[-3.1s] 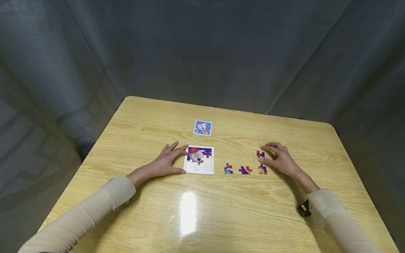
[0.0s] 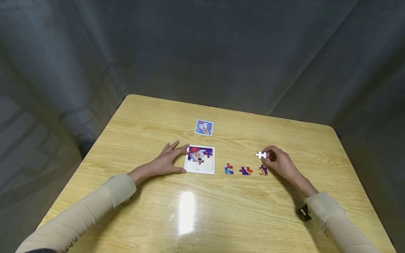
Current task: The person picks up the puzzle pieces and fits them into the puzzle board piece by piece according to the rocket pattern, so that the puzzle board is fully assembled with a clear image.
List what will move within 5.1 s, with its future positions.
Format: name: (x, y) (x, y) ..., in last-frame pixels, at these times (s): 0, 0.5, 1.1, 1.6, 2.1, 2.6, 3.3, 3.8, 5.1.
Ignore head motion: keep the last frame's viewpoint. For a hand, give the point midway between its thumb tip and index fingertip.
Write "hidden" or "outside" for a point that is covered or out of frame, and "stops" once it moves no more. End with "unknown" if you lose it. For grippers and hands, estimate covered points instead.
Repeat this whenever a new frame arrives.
red and purple puzzle piece: (262, 155) (262, 155) (250, 153) (239, 154) (231, 155) (221, 156) (209, 156) stops
right hand: (268, 157) (267, 156) (255, 155) (244, 156) (235, 158) (225, 158) (213, 159) (211, 160) (222, 158)

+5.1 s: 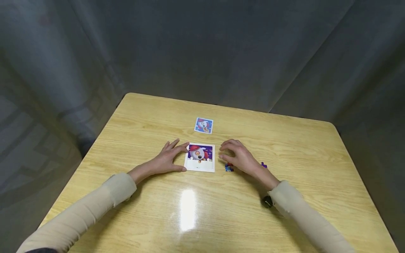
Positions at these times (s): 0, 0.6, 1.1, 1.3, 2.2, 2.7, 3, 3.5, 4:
blue and red puzzle piece: (228, 168) (228, 168) (228, 166) (228, 166) (224, 167) (225, 167) (225, 167) (219, 164) hidden
right hand: (221, 156) (233, 167) (231, 167) (230, 168) (226, 168) (227, 168) (227, 168) (221, 165) unknown

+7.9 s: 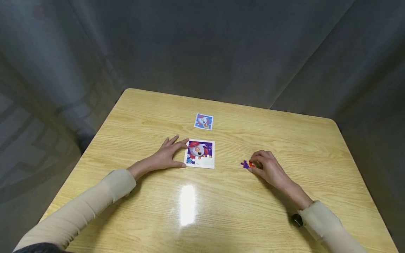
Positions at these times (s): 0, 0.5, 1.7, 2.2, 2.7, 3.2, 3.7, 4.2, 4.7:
purple and orange-red puzzle piece: (247, 164) (245, 163) (233, 158) (232, 159) (229, 159) (212, 159) (200, 160) stops
right hand: (253, 167) (251, 167) (238, 161) (238, 161) (235, 162) (219, 161) (206, 162) (206, 162) (213, 156)

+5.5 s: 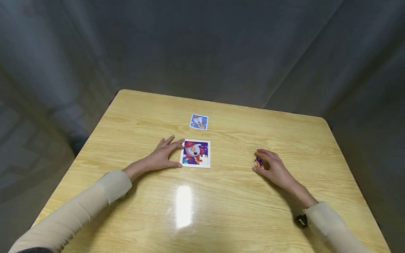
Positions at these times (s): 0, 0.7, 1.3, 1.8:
purple and yellow puzzle piece: (258, 162) (257, 162) (250, 160) hidden

